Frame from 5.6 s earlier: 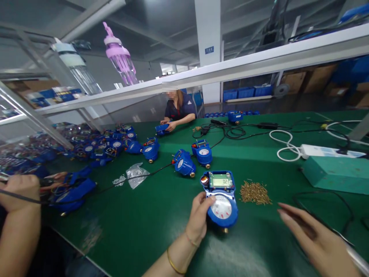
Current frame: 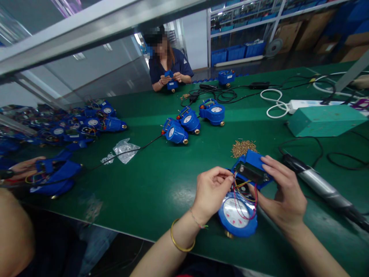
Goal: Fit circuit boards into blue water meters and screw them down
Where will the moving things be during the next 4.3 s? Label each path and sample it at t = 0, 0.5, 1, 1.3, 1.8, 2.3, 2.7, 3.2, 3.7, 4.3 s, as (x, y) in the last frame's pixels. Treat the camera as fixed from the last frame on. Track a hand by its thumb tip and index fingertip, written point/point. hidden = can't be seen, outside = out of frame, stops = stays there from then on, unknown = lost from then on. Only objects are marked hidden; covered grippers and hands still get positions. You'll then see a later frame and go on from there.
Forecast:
left hand: (234, 178)/(234, 178) (243, 174)/(234, 178) (243, 175)/(234, 178) (243, 175)/(235, 178) (243, 175)/(234, 177) (246, 178)/(236, 180) (244, 179)/(233, 179) (245, 177)/(237, 179) (242, 173)/(235, 177) (245, 177)/(237, 179)

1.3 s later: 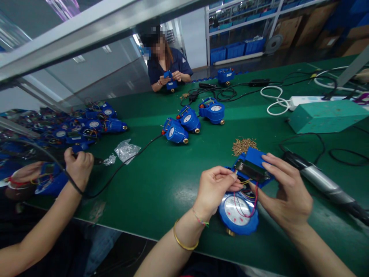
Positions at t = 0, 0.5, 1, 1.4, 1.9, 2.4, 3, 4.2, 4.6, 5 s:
right hand: (252, 181)/(264, 165) (251, 181)/(262, 164) (250, 180)/(261, 163) (251, 181)/(262, 163) (252, 180)/(261, 162) (253, 181)/(263, 163) (253, 181)/(263, 163) (252, 182)/(264, 162) (251, 182)/(259, 161) (249, 179)/(252, 160)

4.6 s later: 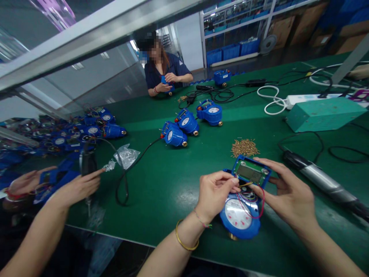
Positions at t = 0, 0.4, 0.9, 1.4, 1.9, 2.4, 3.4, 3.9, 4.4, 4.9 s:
LCD circuit board in blue tray: (251, 173) (247, 172) (249, 172) (246, 173) (242, 174) (244, 173) (236, 171) stops
left hand: (240, 179)/(239, 182) (239, 180)/(237, 184) (240, 179)/(232, 166) (245, 189)/(243, 162) (239, 190)/(238, 163) (245, 188)/(238, 161) (233, 182)/(230, 159) stops
right hand: (251, 184)/(258, 163) (249, 181)/(251, 161) (252, 183)/(253, 160) (268, 181)/(265, 153) (242, 185)/(239, 187) (256, 197)/(251, 193) (244, 182)/(245, 186) stops

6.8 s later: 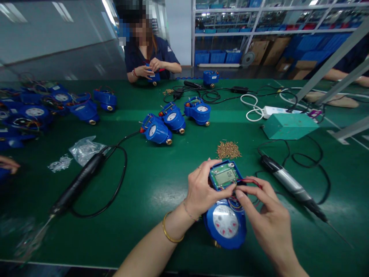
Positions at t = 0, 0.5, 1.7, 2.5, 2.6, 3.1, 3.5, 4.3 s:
left hand: (234, 185)/(223, 163) (235, 186)/(225, 163) (234, 187)/(224, 164) (232, 187)/(222, 164) (232, 187)/(221, 165) (237, 196)/(224, 166) (236, 195)/(226, 168) (234, 195)/(226, 168)
right hand: (238, 193)/(235, 191) (236, 187)/(235, 189) (235, 189)/(233, 193) (232, 190)/(232, 192) (232, 189)/(233, 191) (229, 188)/(229, 192) (230, 189)/(230, 193) (227, 191)/(223, 193)

